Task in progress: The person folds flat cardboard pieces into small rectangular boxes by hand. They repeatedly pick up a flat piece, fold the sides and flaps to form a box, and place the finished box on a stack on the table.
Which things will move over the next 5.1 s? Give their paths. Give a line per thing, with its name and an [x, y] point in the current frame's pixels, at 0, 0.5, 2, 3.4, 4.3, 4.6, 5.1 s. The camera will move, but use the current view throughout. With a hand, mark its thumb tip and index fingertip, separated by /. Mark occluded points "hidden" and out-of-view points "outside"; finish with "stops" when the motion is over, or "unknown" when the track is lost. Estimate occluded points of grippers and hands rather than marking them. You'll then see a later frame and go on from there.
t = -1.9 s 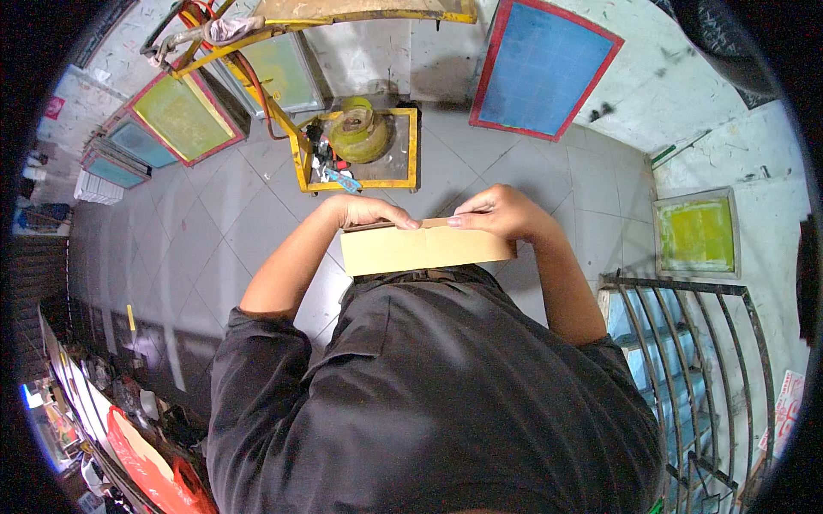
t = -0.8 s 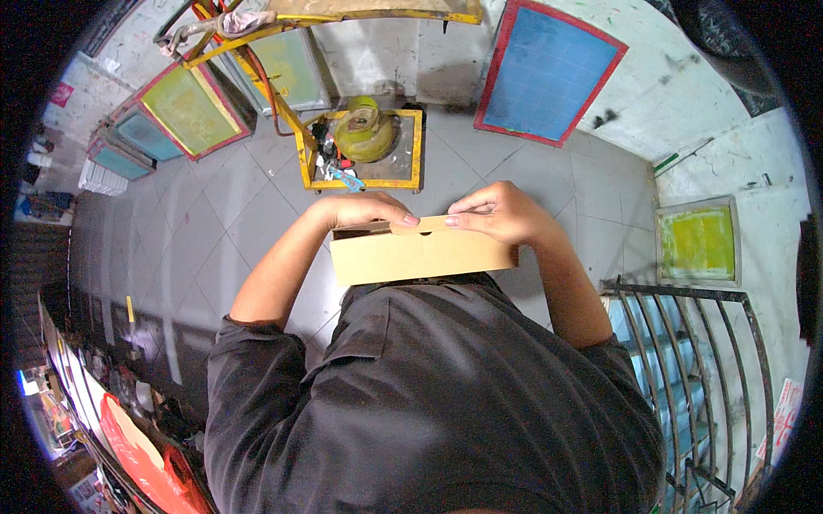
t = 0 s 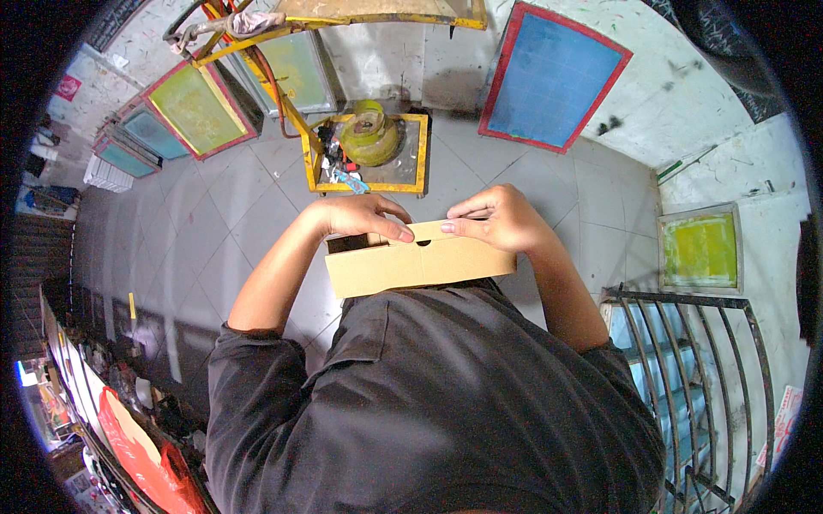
brown cardboard box: [420, 261] [420, 262] [413, 271] [142, 390] outside stops
left hand: [408, 240]/[406, 226] [405, 234]/[408, 230] [392, 268]/[409, 246] [187, 466]/[198, 474] outside outside outside
right hand: [447, 229]/[454, 221] [448, 229]/[455, 221] [461, 264]/[445, 238] [108, 334]/[119, 351] unknown

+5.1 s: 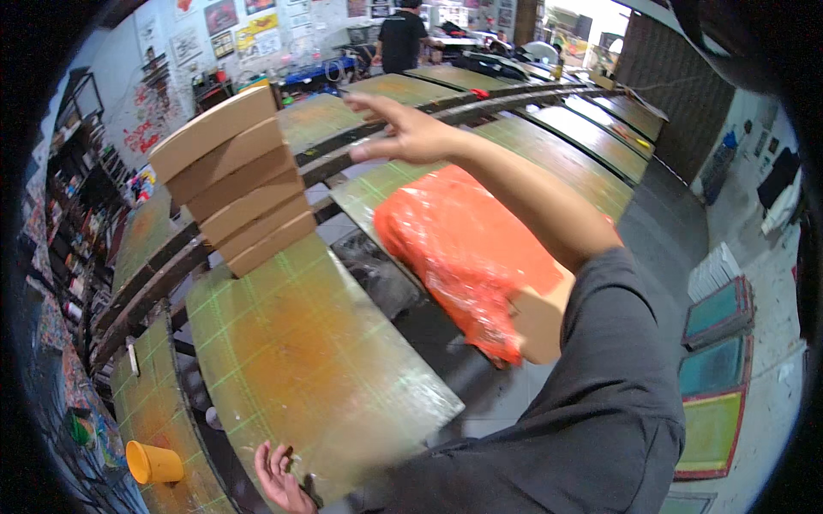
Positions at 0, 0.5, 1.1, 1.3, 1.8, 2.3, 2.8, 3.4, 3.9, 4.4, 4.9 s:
brown foldable cardboard box: [543, 319] [543, 319] [578, 289] [632, 330] [641, 372] [689, 288] [667, 266] [626, 183] [600, 174] [608, 176] [612, 176]
left hand: [283, 470]/[258, 446] [561, 390]/[559, 353] [563, 330]/[563, 322] [606, 394]/[613, 385] [640, 424]/[643, 419] [652, 328]/[647, 311] [642, 265]/[640, 252] [589, 174]/[585, 169] [620, 213]/[611, 212] [623, 210]/[616, 197] [622, 214]/[613, 197]
right hand: [355, 158]/[351, 100] [645, 334]/[652, 300] [671, 359]/[675, 338] [664, 330]/[640, 330] [667, 357]/[662, 351] [699, 355]/[704, 339] [707, 319]/[701, 310] [663, 203]/[656, 196] [633, 194]/[626, 188] [639, 202]/[633, 202] [639, 193]/[635, 182]

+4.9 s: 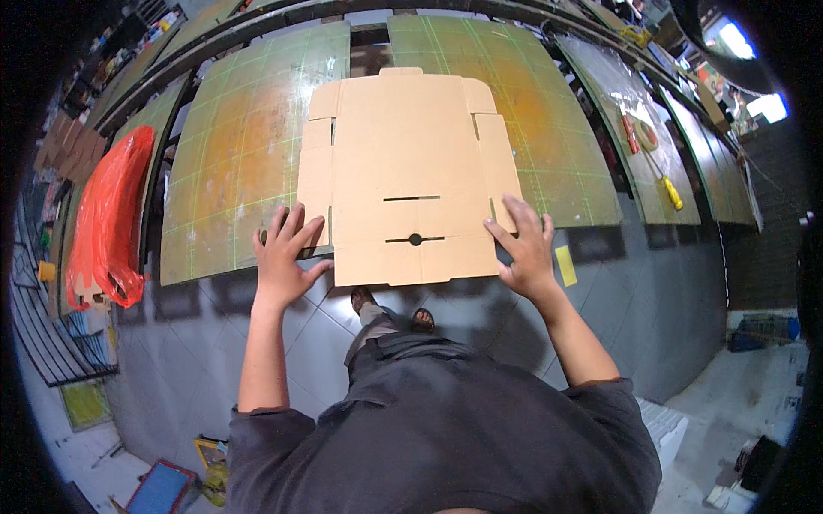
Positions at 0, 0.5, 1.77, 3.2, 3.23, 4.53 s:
brown foldable cardboard box: [406, 173] [407, 153] [411, 155] [412, 161] [411, 161] [411, 132]
left hand: [327, 263]/[318, 219] [375, 227]/[385, 197] [380, 248]/[360, 222] [344, 193]/[340, 187] [344, 195]/[341, 189] [347, 176]/[317, 141]
right hand: [496, 252]/[491, 222] [492, 203]/[497, 197] [519, 199]/[524, 178] [481, 177]/[485, 167] [481, 178]/[485, 169] [488, 163]/[502, 133]

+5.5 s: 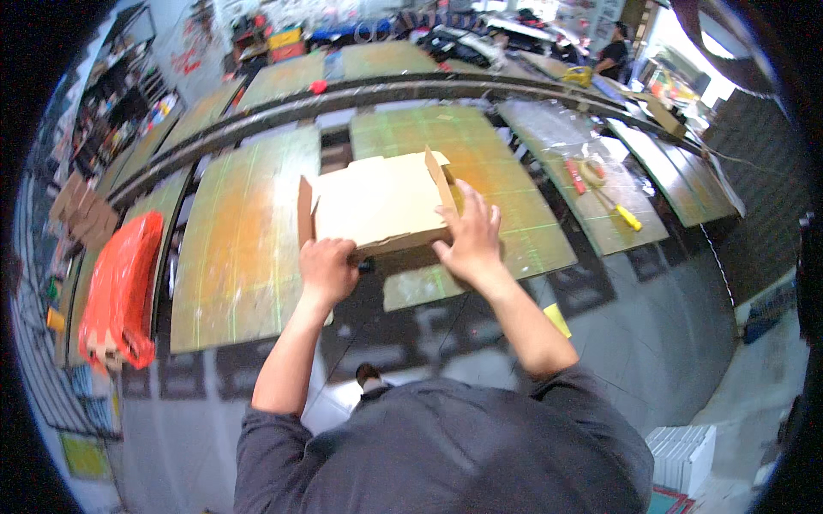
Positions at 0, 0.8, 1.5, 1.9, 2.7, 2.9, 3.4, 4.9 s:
brown foldable cardboard box: [379, 206] [428, 248] [436, 252] [433, 240] [431, 237] [430, 247] [425, 242] [427, 258]
left hand: [348, 263]/[346, 258] [406, 286]/[403, 271] [353, 215]/[376, 229] [357, 216]/[359, 197] [333, 211]/[353, 213] [300, 223]/[349, 225] [347, 227]/[351, 205] [362, 248]/[353, 228]
right hand: [437, 241]/[442, 210] [445, 295]/[444, 272] [512, 210]/[497, 213] [511, 210]/[499, 210] [536, 207]/[502, 203] [537, 210]/[498, 212] [494, 216]/[487, 201] [490, 235]/[491, 219]

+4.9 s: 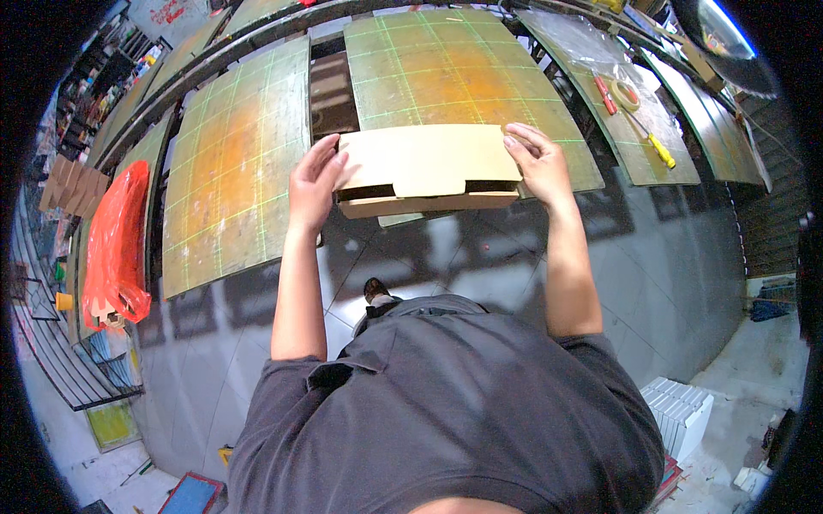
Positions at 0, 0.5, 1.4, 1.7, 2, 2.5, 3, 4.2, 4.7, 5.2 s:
brown foldable cardboard box: [427, 167] [424, 163] [422, 165] [423, 164] [422, 164] [427, 162] [332, 171] [66, 290] [88, 224] [91, 220]
left hand: [348, 158]/[339, 138] [398, 196]/[365, 159] [406, 198]/[371, 172] [406, 192]/[371, 171] [407, 198]/[373, 172] [406, 210]/[398, 183] [283, 236]/[258, 208] [68, 320]/[72, 306] [84, 237]/[87, 235] [90, 224]/[88, 221]
right hand: [503, 143]/[505, 125] [463, 188]/[474, 157] [462, 191]/[474, 163] [463, 184]/[479, 158] [459, 189]/[475, 164] [465, 208]/[468, 180] [429, 227]/[477, 157] [74, 276]/[70, 245] [91, 213]/[99, 191] [89, 210]/[101, 188]

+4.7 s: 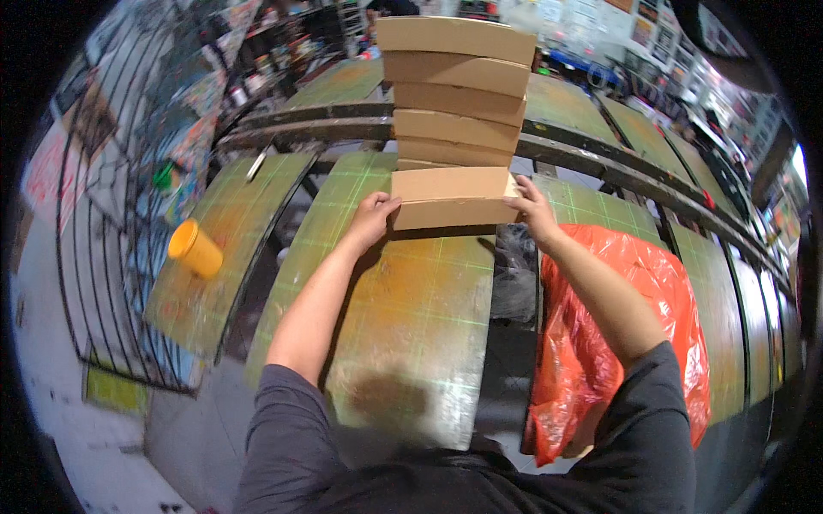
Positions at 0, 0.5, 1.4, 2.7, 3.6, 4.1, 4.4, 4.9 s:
flat die-cut cardboard sheet: [585, 434] [585, 434] [616, 423] outside [730, 481] [758, 443] [781, 377] [757, 372]
left hand: [399, 199]/[393, 200] [409, 190]/[388, 175] [390, 384]/[390, 345] outside [715, 424]/[726, 431] [743, 432]/[745, 425] [766, 398]/[765, 390] [752, 409]/[748, 407]
right hand: [504, 197]/[515, 176] [505, 189]/[544, 185] [623, 449]/[630, 435] unknown

